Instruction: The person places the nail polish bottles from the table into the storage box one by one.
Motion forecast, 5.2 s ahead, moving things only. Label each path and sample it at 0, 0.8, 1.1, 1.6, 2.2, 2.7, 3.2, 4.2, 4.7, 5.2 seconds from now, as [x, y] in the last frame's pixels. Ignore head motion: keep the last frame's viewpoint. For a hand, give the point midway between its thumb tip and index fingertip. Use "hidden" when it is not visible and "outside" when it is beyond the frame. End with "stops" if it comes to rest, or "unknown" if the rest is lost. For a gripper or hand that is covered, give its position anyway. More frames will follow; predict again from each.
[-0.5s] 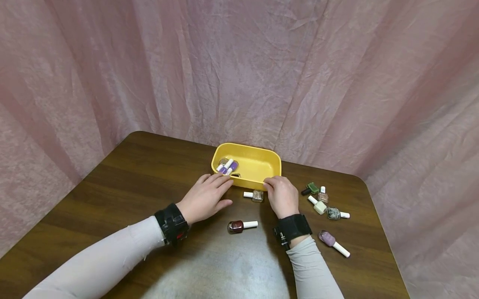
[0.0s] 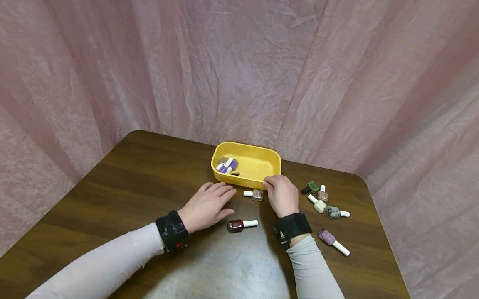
dark red nail polish bottle with white cap: [242, 225] [242, 225] [242, 225] [242, 224] [242, 225] [242, 226] [242, 226] [243, 207] [243, 192] [244, 177]
left hand: [232, 201] [239, 215] [239, 218] [238, 223] [237, 226] [237, 227] [237, 227] [238, 209] [238, 195] [237, 179]

